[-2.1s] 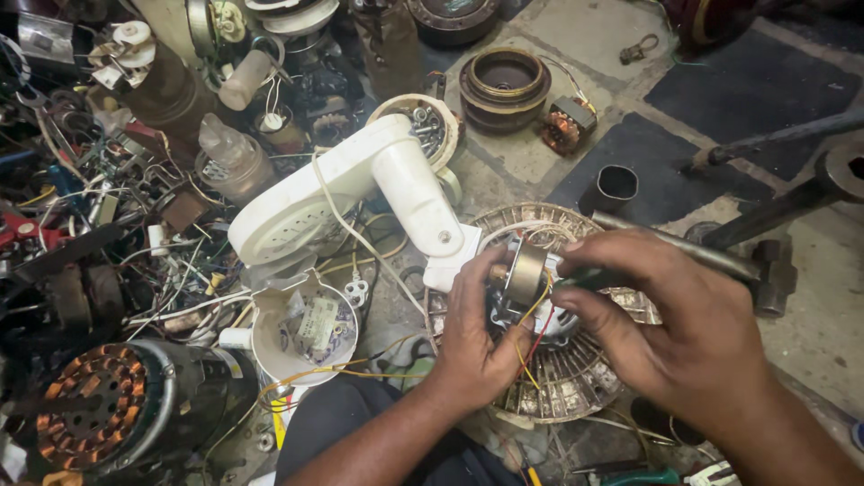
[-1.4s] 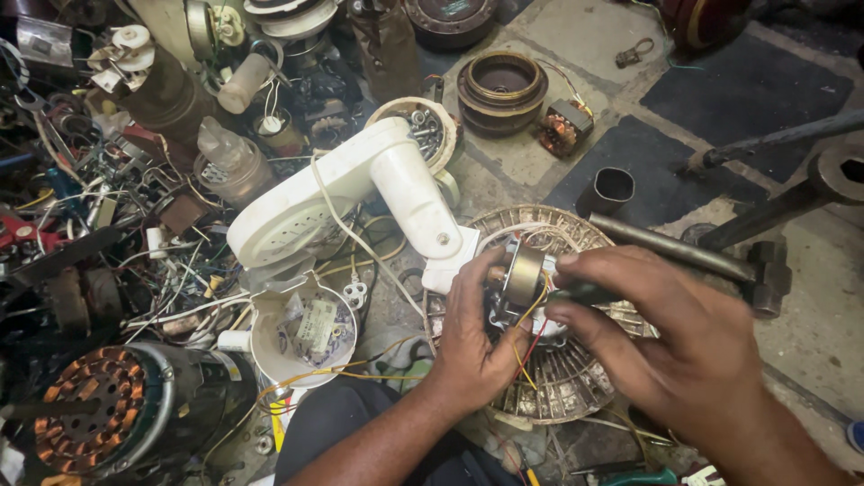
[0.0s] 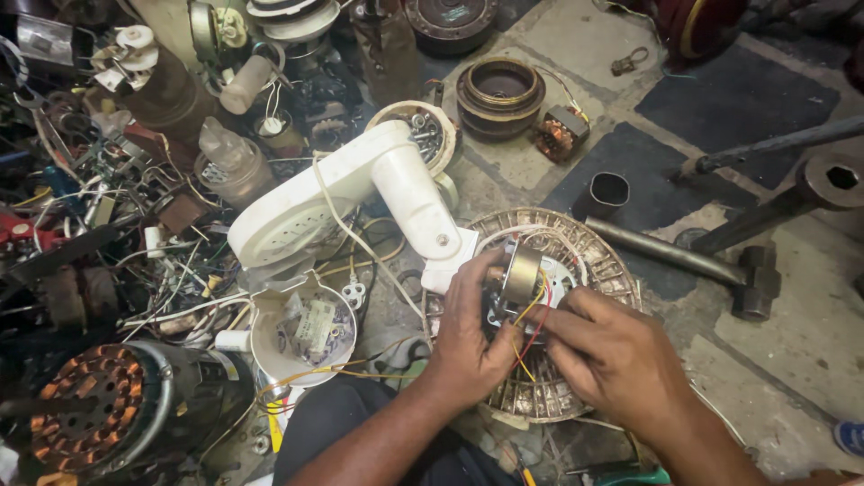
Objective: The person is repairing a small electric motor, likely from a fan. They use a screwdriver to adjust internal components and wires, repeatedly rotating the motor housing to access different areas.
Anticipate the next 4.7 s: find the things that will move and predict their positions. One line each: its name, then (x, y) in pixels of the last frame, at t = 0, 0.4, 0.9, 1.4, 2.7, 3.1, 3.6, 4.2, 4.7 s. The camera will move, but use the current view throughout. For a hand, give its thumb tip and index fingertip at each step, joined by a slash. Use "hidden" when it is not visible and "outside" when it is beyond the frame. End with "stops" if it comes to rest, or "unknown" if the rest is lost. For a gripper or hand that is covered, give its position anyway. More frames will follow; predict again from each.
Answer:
left hand: (512, 323)/(493, 251) (509, 324)/(494, 253) (501, 322)/(494, 254) (499, 324)/(492, 254) (490, 322)/(483, 251) stops
right hand: (554, 343)/(539, 313) (546, 344)/(534, 311) (540, 345)/(533, 315) (530, 327)/(537, 304) stops

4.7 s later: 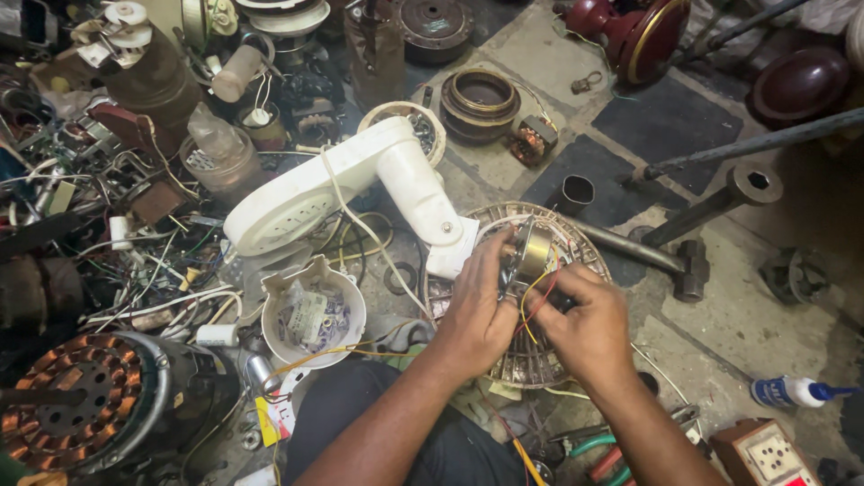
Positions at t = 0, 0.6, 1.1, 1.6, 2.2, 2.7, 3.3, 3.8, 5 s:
green-handled screwdriver: (556, 297) (557, 300) (557, 298) (555, 299) (706, 241) (593, 246) (582, 260) (669, 255) (555, 307)
right hand: (531, 297)/(541, 287) (533, 295)/(540, 277) (531, 296)/(543, 280) (528, 297)/(544, 288) (736, 251)/(728, 244) (591, 257)/(607, 211) (577, 272)/(591, 234) (632, 255)/(640, 234) (539, 312)/(536, 287)

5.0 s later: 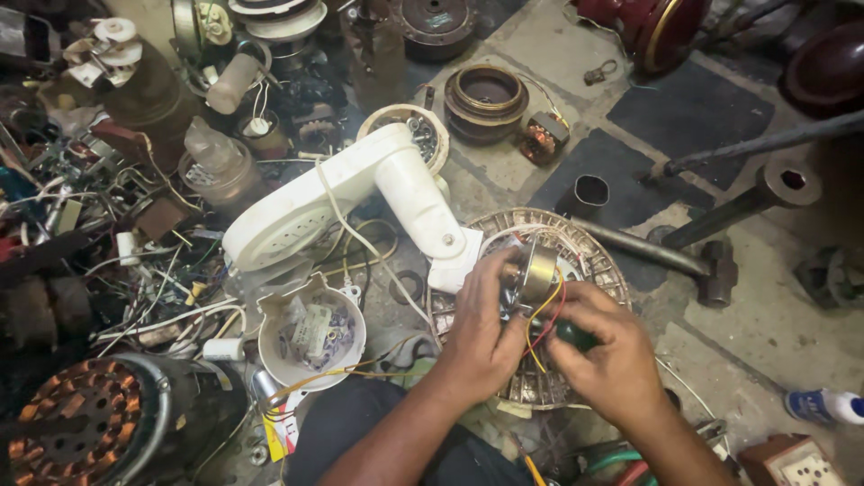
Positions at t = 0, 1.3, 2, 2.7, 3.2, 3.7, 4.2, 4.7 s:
green-handled screwdriver: (567, 332) (561, 326) (560, 326) (559, 324) (554, 325) (555, 328) (712, 317) (615, 288)
right hand: (550, 337)/(547, 310) (538, 319)/(550, 298) (536, 323)/(546, 300) (534, 321)/(548, 305) (531, 323)/(542, 302) (535, 319)/(546, 306) (756, 293)/(734, 277) (605, 305)/(663, 227)

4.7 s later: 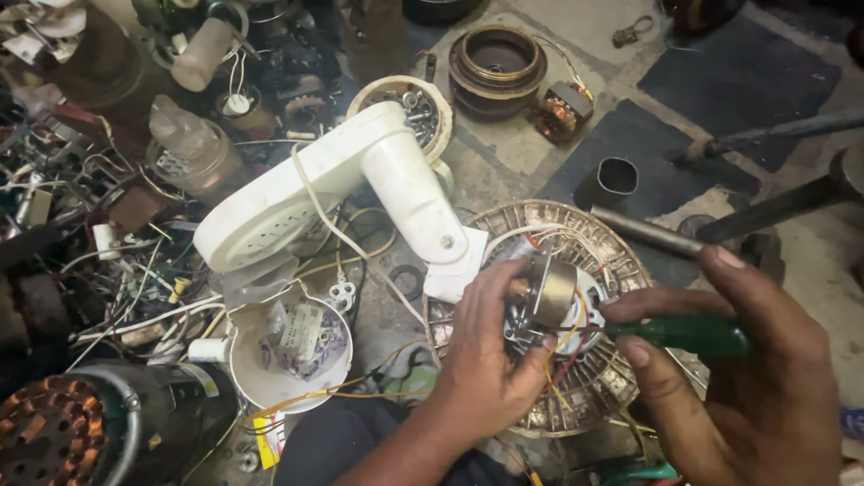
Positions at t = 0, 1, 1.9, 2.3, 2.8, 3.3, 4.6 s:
green-handled screwdriver: (648, 332) (631, 334) (594, 331) (635, 335) (644, 333) (651, 331) hidden
right hand: (634, 350)/(720, 260) (618, 351)/(691, 269) (574, 355)/(607, 255) (598, 347)/(648, 260) (570, 354)/(590, 272) (624, 342)/(683, 266) (559, 352)/(560, 263)

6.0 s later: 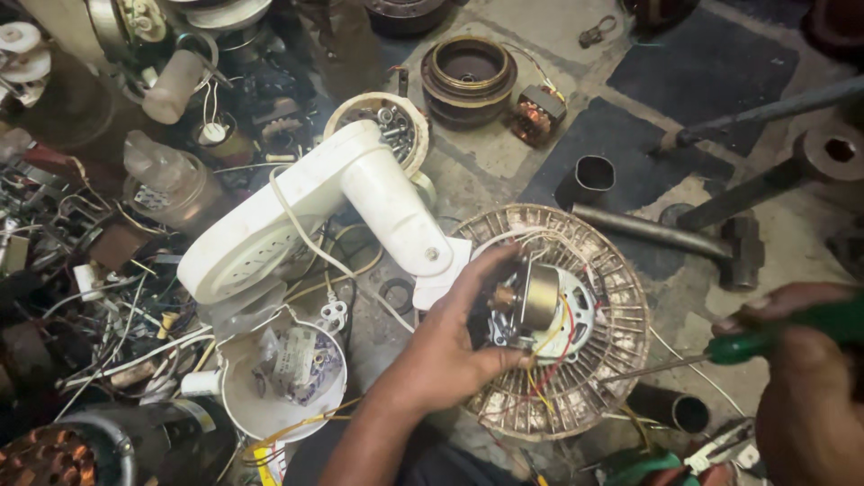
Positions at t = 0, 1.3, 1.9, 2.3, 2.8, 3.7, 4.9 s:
green-handled screwdriver: (722, 351) (598, 391) (656, 376) (709, 362) (801, 338) (622, 329) (578, 338)
left hand: (528, 368)/(513, 250) (528, 362)/(514, 251) (530, 372)/(520, 254) (526, 362)/(519, 254) (514, 361)/(516, 253) (509, 356)/(512, 255) (511, 353)/(506, 258)
right hand: (787, 326)/(780, 314) (577, 399)/(570, 344) (562, 382)/(557, 347) (557, 395)/(556, 370) (756, 289)/(755, 263) (602, 348)/(633, 304) (557, 365)/(540, 269)

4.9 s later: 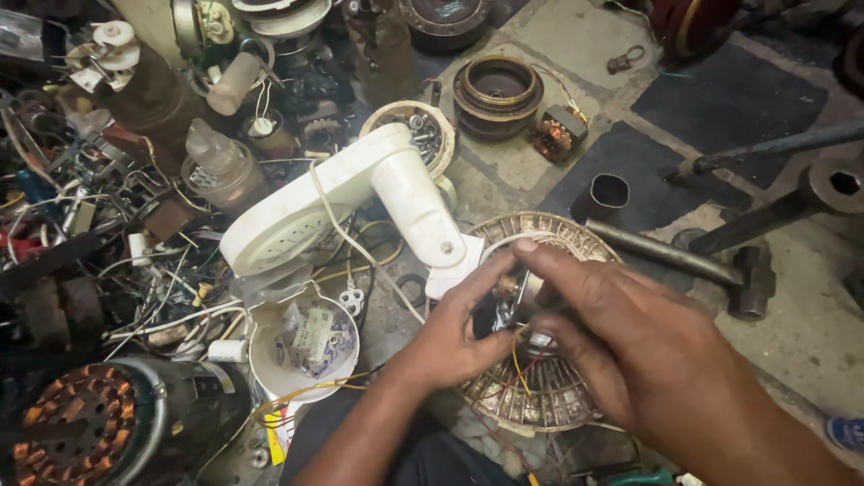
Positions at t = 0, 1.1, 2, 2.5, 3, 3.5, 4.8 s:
green-handled screwdriver: (560, 312) (537, 308) (551, 327) (543, 329) (560, 324) (563, 316) (557, 314)
right hand: (542, 337)/(531, 249) (538, 342)/(500, 258) (549, 353)/(556, 301) (535, 347)/(523, 273) (547, 336)/(563, 276) (562, 338)/(585, 279) (539, 333)/(547, 252)

